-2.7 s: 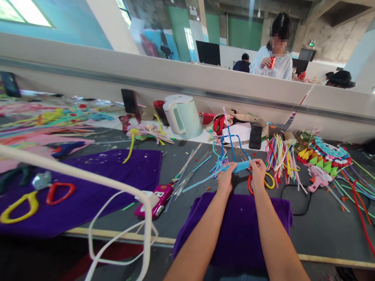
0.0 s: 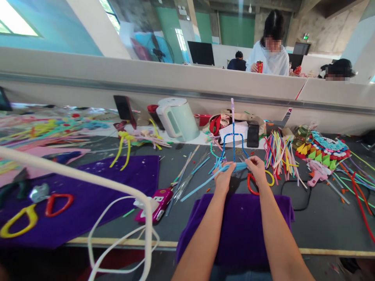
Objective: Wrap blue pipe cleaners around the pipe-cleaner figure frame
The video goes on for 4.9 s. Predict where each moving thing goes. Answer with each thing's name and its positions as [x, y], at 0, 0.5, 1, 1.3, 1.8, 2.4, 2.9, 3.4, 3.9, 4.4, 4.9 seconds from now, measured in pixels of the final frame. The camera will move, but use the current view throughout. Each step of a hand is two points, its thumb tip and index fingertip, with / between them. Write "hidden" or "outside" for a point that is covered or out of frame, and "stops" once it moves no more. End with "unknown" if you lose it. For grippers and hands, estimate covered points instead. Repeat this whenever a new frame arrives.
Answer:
blue pipe-cleaner figure frame: [236, 155] [236, 156] [232, 154] [235, 154] [235, 156] [235, 156] [234, 155] [237, 155] [240, 155] [244, 155] [246, 155]
right hand: [247, 160]/[248, 162] [251, 159]/[249, 163] [254, 156]/[252, 158] [249, 159]/[249, 160] [250, 160]/[249, 163] [250, 161]/[249, 162] [248, 161]/[247, 163] [250, 160]/[251, 162] [243, 161]/[243, 160] [246, 160]/[247, 159] [250, 159]/[251, 159]

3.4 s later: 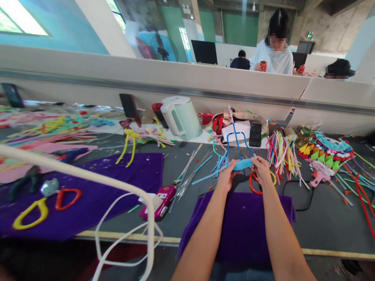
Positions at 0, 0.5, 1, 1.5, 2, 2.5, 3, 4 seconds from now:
blue pipe-cleaner figure frame: [240, 154] [242, 154] [246, 154] [249, 154] [248, 154] [252, 154] [250, 153] [247, 149]
right hand: [252, 159]/[253, 162] [246, 160]/[245, 159] [248, 159]/[249, 158] [252, 158]/[253, 158] [252, 157]/[251, 158] [255, 156]/[254, 157] [248, 159]/[250, 159] [258, 155]/[256, 154]

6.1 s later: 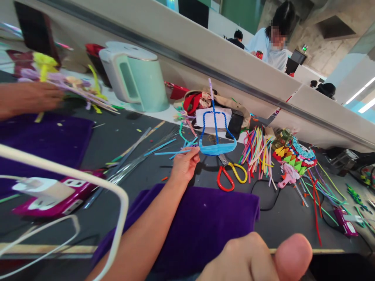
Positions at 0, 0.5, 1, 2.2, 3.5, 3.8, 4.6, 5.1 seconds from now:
blue pipe-cleaner figure frame: [217, 137] [217, 137] [216, 138] [224, 146] [181, 152] [197, 145] [208, 146] [217, 148]
left hand: [201, 149]/[196, 150] [201, 149]/[196, 150] [199, 149]/[194, 151] [205, 154]/[201, 156] unknown

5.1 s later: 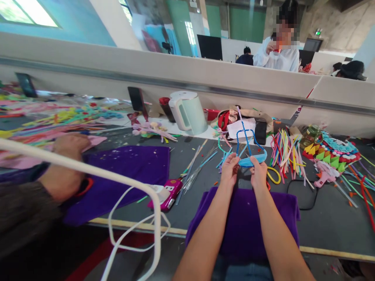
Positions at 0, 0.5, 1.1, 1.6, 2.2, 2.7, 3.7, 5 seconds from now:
blue pipe-cleaner figure frame: [250, 151] [250, 150] [253, 150] [252, 149] [251, 149] [250, 149] [252, 150] [237, 139]
scissors with red and yellow handles: [268, 174] [268, 174] [268, 174] [268, 174] [268, 174] [268, 174] [268, 174] [259, 177]

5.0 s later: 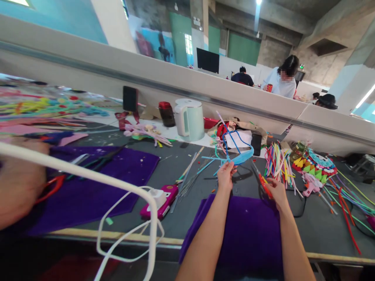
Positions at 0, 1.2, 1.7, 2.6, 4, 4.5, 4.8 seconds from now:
blue pipe-cleaner figure frame: [239, 149] [242, 150] [243, 150] [239, 150] [254, 158] stops
scissors with red and yellow handles: [262, 181] [247, 182] [244, 179] [267, 180] [257, 183] stops
left hand: [234, 163]/[232, 163] [237, 164]/[236, 162] [238, 165]/[236, 164] [236, 164]/[235, 164] [243, 166]/[244, 165] stops
right hand: [264, 183]/[266, 179] [246, 177]/[242, 183] [242, 173]/[238, 180] [260, 179]/[262, 174] [261, 168]/[260, 173] stops

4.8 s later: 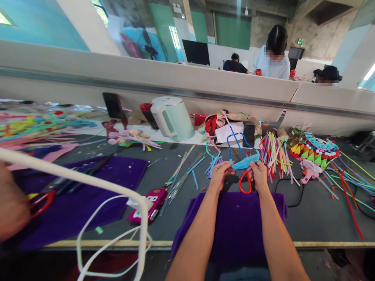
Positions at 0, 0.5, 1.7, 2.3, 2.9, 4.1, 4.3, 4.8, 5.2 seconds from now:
blue pipe-cleaner figure frame: [243, 153] [242, 153] [243, 154] [244, 156] [245, 158] [247, 162] [248, 163] [247, 163] [243, 161]
left hand: [231, 164]/[234, 163] [232, 164]/[234, 162] [233, 163]/[233, 159] [236, 165]/[233, 159] [238, 167]/[236, 161] [239, 168]/[238, 161] [240, 168]/[239, 162] [242, 170]/[243, 163] [241, 170]/[240, 162]
right hand: [251, 162]/[251, 167] [252, 162]/[252, 166] [257, 160]/[256, 160] [255, 162]/[256, 164] [258, 161]/[258, 163] [259, 160]/[257, 162] [259, 160]/[258, 163] [257, 160]/[255, 161] [258, 159]/[253, 159]

